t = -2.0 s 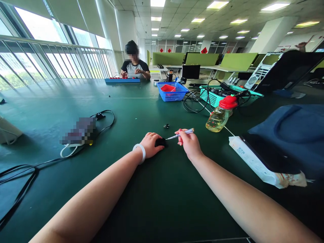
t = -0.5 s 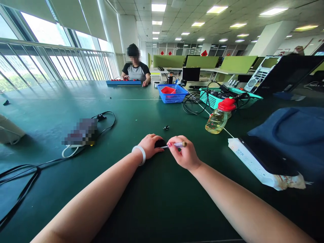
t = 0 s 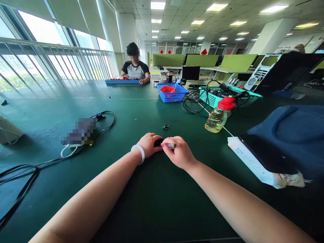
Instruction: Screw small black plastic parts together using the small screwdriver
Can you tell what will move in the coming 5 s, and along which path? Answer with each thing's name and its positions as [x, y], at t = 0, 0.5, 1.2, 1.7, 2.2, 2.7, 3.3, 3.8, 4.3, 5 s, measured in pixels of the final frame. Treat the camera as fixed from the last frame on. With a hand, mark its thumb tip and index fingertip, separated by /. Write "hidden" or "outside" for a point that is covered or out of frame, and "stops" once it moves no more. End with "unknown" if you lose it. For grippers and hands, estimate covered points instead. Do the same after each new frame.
small silver screwdriver: [169, 145] [174, 141] [171, 140] [173, 134] [175, 130] [173, 132] [168, 133] [166, 137] [173, 132] [174, 134]
black plastic housing block: [158, 143] [162, 144] [161, 143] [161, 144] [161, 144] [158, 139] [155, 138] [153, 136] [152, 139] hidden
small black plastic insert: [166, 127] [166, 127] [166, 127] [166, 127] [166, 127] [162, 129] [159, 129] [154, 133] hidden hidden
left hand: [162, 147]/[162, 140] [167, 149]/[165, 140] [164, 147]/[165, 137] [154, 136]/[157, 132] [162, 140]/[161, 135] [157, 141]/[160, 131] [156, 141]/[157, 137] [157, 139]/[152, 127] [158, 140]/[157, 139] [118, 165]/[122, 158]
right hand: [163, 144]/[164, 149] [168, 139]/[167, 145] [168, 138]/[166, 143] unknown

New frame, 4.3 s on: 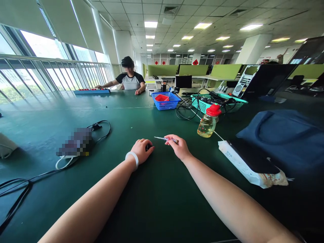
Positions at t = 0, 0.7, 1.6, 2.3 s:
black plastic housing block: [148, 146] hidden [69, 180] [71, 178]
left hand: [153, 148]/[152, 146] [114, 174]/[119, 167] [61, 176]/[68, 167] [67, 174]/[71, 165]

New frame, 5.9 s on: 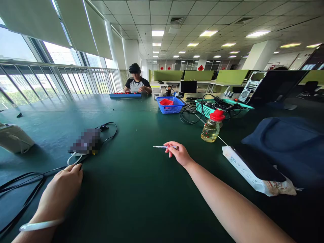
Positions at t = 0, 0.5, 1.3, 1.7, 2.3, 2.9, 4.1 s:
small silver screwdriver: [166, 146] [166, 147] [166, 147] [165, 149] [164, 156] [162, 160] [162, 162]
black plastic housing block: hidden [83, 167] [81, 170] [140, 158] [154, 149] stops
left hand: [70, 180]/[82, 173] [83, 166]/[86, 154] [86, 166]/[80, 155] [136, 157]/[142, 142] [155, 153]/[156, 138] [154, 152]/[158, 144] [155, 152]/[157, 145]
right hand: [167, 146]/[164, 146] [167, 146]/[164, 146] [166, 147]/[163, 147] [163, 151]/[160, 150] [159, 157]/[160, 161] [158, 161]/[160, 166] [157, 163]/[163, 168]

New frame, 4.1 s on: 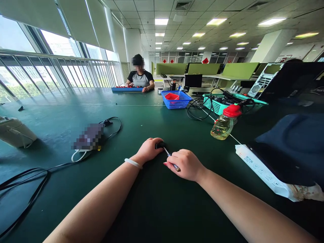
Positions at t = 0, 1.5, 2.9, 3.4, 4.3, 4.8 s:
small silver screwdriver: [172, 160] [176, 153] [176, 157] [171, 163] [174, 160] [173, 159]
right hand: [166, 161]/[173, 166] [171, 154]/[174, 160] [173, 155]/[172, 160] [167, 165]/[169, 166] [168, 160]/[170, 163] [169, 159]/[170, 163]

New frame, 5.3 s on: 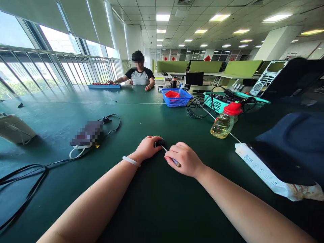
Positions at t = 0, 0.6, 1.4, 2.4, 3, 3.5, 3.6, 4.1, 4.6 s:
small silver screwdriver: [171, 156] [173, 151] [179, 144] [173, 153] [178, 145] [186, 137] [190, 136] [185, 137] [182, 138]
left hand: [161, 148]/[163, 140] [161, 148]/[163, 139] [162, 150]/[165, 141] [164, 151]/[164, 141] [164, 151]/[165, 141] [164, 144]/[166, 136] [162, 141]/[164, 134] [158, 142]/[160, 140] [160, 146]/[162, 139]
right hand: [167, 157]/[167, 160] [170, 151]/[168, 154] [176, 142]/[173, 145] [168, 152]/[166, 155] [174, 142]/[171, 145] [184, 135]/[180, 136] [185, 133]/[183, 134] [182, 136]/[180, 135] [180, 137]/[177, 137]

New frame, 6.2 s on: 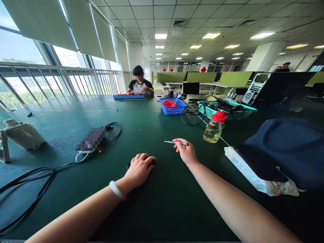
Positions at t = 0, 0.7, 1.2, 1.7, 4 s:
black plastic housing block: [151, 162] [83, 170] stops
small black plastic insert: hidden [74, 157] [79, 164] hidden hidden
black rectangular plastic frame: [130, 165] [74, 190] [74, 190] [74, 190] hidden
left hand: [153, 165]/[156, 159] [75, 158]/[78, 151] [76, 166]/[77, 160] [83, 162]/[77, 165] unknown

